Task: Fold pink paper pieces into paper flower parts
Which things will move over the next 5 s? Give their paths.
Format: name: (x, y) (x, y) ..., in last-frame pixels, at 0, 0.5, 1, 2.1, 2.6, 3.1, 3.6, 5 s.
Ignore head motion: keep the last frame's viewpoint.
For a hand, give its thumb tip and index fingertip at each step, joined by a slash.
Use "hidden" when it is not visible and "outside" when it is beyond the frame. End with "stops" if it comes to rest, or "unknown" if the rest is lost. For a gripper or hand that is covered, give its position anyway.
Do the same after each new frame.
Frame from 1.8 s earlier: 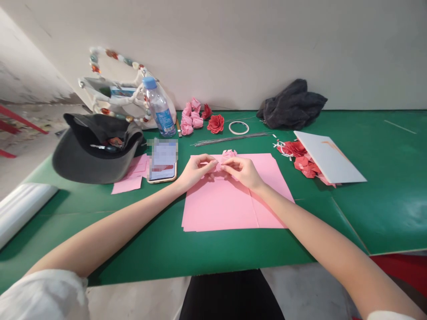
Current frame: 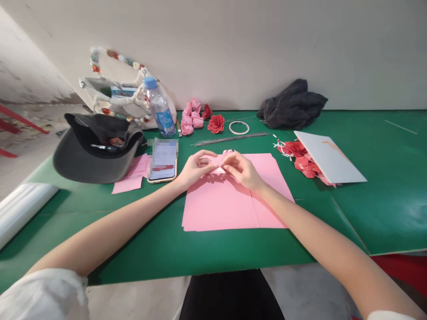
left hand: (220, 165)/(218, 160) (221, 167)/(221, 164) (218, 163)/(216, 160) (220, 167)/(215, 163) (223, 172)/(219, 165) (221, 167)/(220, 169) (216, 163)/(214, 159) (221, 169)/(218, 165)
right hand: (224, 167)/(223, 165) (221, 176)/(217, 176) (220, 174)/(219, 173) (220, 172)/(228, 168) (222, 168)/(223, 159) (225, 165)/(226, 159) (220, 176)/(215, 172) (220, 175)/(225, 169)

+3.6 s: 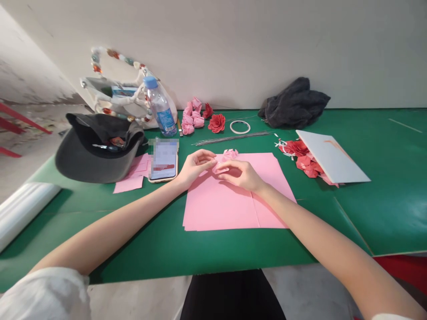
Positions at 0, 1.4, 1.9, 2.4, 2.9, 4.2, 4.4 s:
left hand: (217, 163)/(215, 159) (222, 168)/(218, 165) (221, 166)/(221, 164) (221, 167)/(219, 166) stops
right hand: (221, 176)/(216, 171) (221, 175)/(226, 169) (220, 175)/(224, 165) (226, 167)/(224, 166) (227, 164)/(223, 164) (227, 164)/(226, 168) (226, 166)/(227, 168)

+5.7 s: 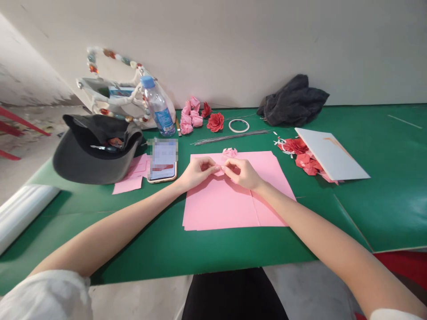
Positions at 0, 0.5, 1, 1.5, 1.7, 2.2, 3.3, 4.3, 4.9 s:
left hand: (223, 168)/(218, 171) (223, 170)/(222, 164) (223, 172)/(219, 161) (222, 171)/(218, 161) (221, 166)/(218, 161) (220, 164)/(220, 158) (217, 159)/(217, 157) (218, 162)/(215, 163) (224, 169)/(222, 169)

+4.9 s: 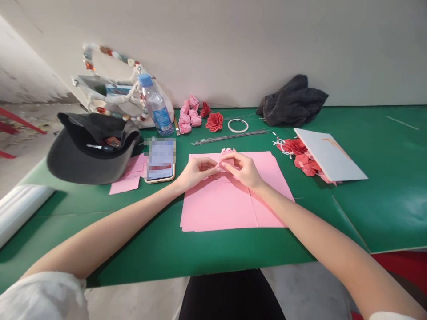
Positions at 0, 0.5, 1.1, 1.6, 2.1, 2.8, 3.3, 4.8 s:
right hand: (222, 165)/(221, 162) (222, 164)/(223, 165) (222, 163)/(223, 165) (222, 164)/(224, 168) (221, 165)/(222, 168) (223, 162)/(227, 161) (222, 167)/(225, 169) (217, 171)/(220, 171)

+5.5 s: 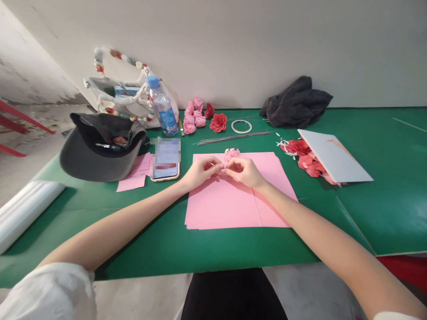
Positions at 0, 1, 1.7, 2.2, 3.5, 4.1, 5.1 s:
left hand: (225, 166)/(222, 170) (223, 163)/(217, 162) (222, 164)/(219, 158) (221, 164)/(217, 160) (226, 173)/(225, 165) (226, 169)/(226, 171) (225, 166)/(226, 170)
right hand: (221, 172)/(227, 174) (225, 172)/(223, 169) (226, 168)/(224, 171) (223, 172)/(226, 170) (228, 164)/(228, 165) (229, 164)/(229, 162) (229, 165)/(224, 166)

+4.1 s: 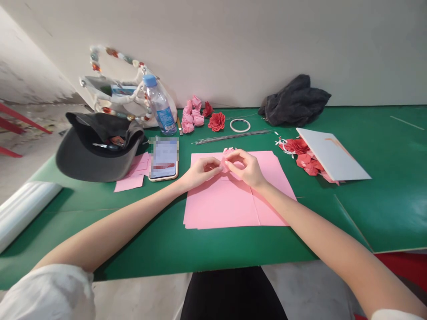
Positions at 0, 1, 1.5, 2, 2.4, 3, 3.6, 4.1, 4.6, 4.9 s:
right hand: (227, 163)/(227, 161) (228, 164)/(223, 165) (225, 163)/(226, 167) (224, 165)/(226, 169) (225, 162)/(225, 167) (224, 163)/(227, 168) (226, 162)/(229, 167) (223, 164)/(233, 171) (226, 161)/(229, 168) (227, 161)/(232, 169)

